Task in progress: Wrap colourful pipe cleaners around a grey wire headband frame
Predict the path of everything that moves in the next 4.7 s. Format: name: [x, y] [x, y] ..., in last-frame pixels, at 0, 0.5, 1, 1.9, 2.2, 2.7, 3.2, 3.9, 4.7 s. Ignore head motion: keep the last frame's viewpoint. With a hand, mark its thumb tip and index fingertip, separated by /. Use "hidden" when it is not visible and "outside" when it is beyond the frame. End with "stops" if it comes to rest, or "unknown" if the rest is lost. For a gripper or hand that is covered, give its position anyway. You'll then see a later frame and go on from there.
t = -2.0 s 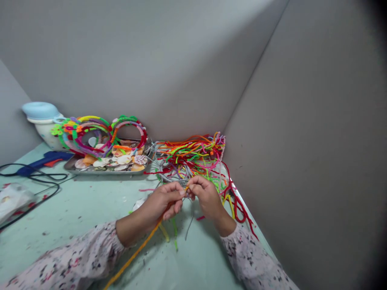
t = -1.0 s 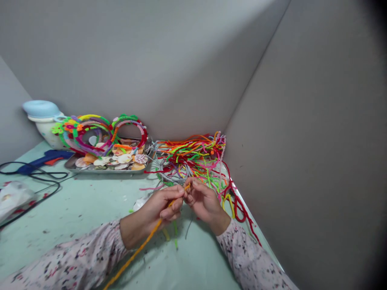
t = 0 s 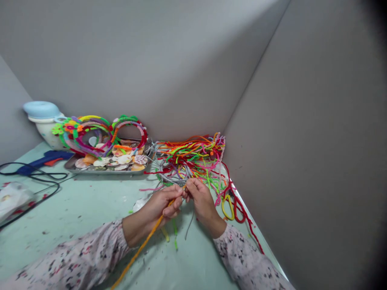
orange pipe cleaner: [151, 234] [150, 232] [157, 233] [222, 226] [236, 205] [245, 199] [250, 201] [229, 227] [222, 230]
partly wrapped grey wire headband: [165, 233] [165, 233] [165, 233] [178, 191] [180, 185] [189, 178] [201, 171] [172, 176] [168, 182]
short green pipe cleaner: [175, 230] [175, 230] [175, 230] [175, 230] [178, 225] [183, 213] [175, 163] hidden hidden
left hand: [185, 190]/[182, 195] [182, 190]/[179, 198] [182, 187]/[184, 199] [165, 190]/[172, 182] [168, 180]/[173, 178] [169, 197]/[171, 199] [168, 159]/[165, 152] [195, 201]/[189, 190] [188, 206]/[189, 201]
right hand: [188, 181]/[186, 189] [185, 192]/[174, 188] [188, 188]/[182, 186] [189, 194]/[188, 193] [193, 187]/[193, 186] [201, 179]/[202, 178] [205, 176]/[206, 176] [191, 184]/[192, 184] [184, 189]/[183, 187]

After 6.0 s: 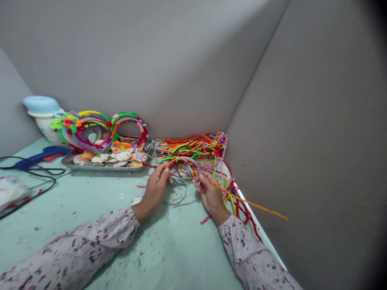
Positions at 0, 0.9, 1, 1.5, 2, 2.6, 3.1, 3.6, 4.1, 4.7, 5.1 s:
orange pipe cleaner: [246, 201] [235, 207] [237, 203] [237, 202] [234, 200] [235, 202] [229, 189] [231, 189] stops
partly wrapped grey wire headband: [183, 159] [172, 162] [171, 161] [169, 161] stops
left hand: [170, 169]/[173, 166] [187, 189]/[187, 183] [186, 189]/[186, 183] [183, 186]/[185, 179] [182, 187]/[188, 183] [182, 186]/[186, 183] [183, 186]/[186, 184] [184, 186]/[186, 185] [183, 186]/[186, 184] stops
right hand: [200, 175]/[200, 174] [191, 180]/[187, 178] [192, 179]/[186, 177] [191, 180]/[190, 178] [189, 181]/[189, 181] [189, 183]/[188, 181] stops

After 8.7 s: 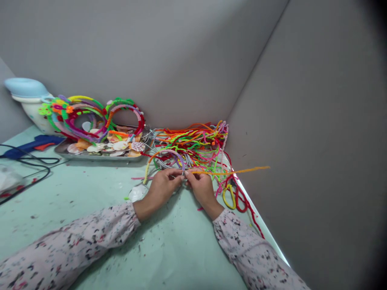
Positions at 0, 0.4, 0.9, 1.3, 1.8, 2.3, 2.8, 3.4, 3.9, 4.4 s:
orange pipe cleaner: [230, 172] [231, 175] [222, 161] [201, 144] [167, 139] [173, 142] [161, 152] [160, 148] [161, 146] [160, 154]
partly wrapped grey wire headband: [167, 151] [166, 149] [167, 148] [166, 147] [171, 147] [174, 149] [172, 153] [172, 155] [172, 153] [172, 157]
left hand: [184, 177]/[185, 174] [182, 177]/[184, 175] [181, 178]/[186, 176] [180, 177]/[184, 176] [180, 179]/[184, 179] [180, 181]/[183, 184] [181, 181]/[183, 184] [182, 179]/[183, 181] stops
right hand: [186, 171]/[185, 174] [186, 173]/[184, 174] [184, 176]/[183, 176] stops

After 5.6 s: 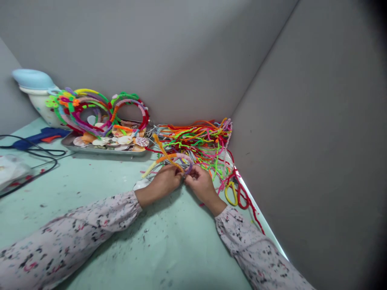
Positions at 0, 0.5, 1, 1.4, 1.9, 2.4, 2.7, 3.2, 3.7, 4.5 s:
orange pipe cleaner: [165, 154] [166, 156] [170, 160] [168, 173] [169, 173] [192, 162] [178, 148] [181, 155] [185, 159] [185, 168]
partly wrapped grey wire headband: [175, 155] [176, 157] [178, 159] [178, 164] [178, 162] [183, 155] [180, 148] [181, 152] [183, 155] [185, 160]
left hand: [180, 174]/[182, 178] [180, 175]/[182, 178] [184, 172]/[184, 178] [183, 170]/[183, 175] [183, 171]/[181, 177] [184, 177]/[189, 174] [182, 176]/[188, 170] [182, 172]/[188, 170] [183, 172]/[187, 171] [183, 173]/[187, 173]

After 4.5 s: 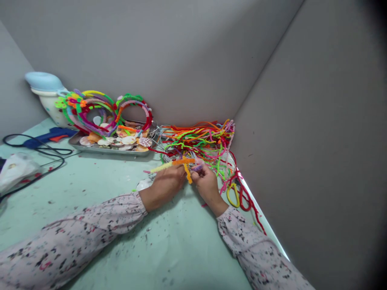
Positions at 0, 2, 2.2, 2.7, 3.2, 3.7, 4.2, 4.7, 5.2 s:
orange pipe cleaner: [187, 169] [200, 161] [192, 165] [187, 157] [185, 160] [182, 166] [184, 163] [185, 166] [184, 167]
partly wrapped grey wire headband: [187, 161] [197, 161] [211, 152] [222, 154] [214, 154] [211, 150] [204, 150] [197, 156] [195, 158]

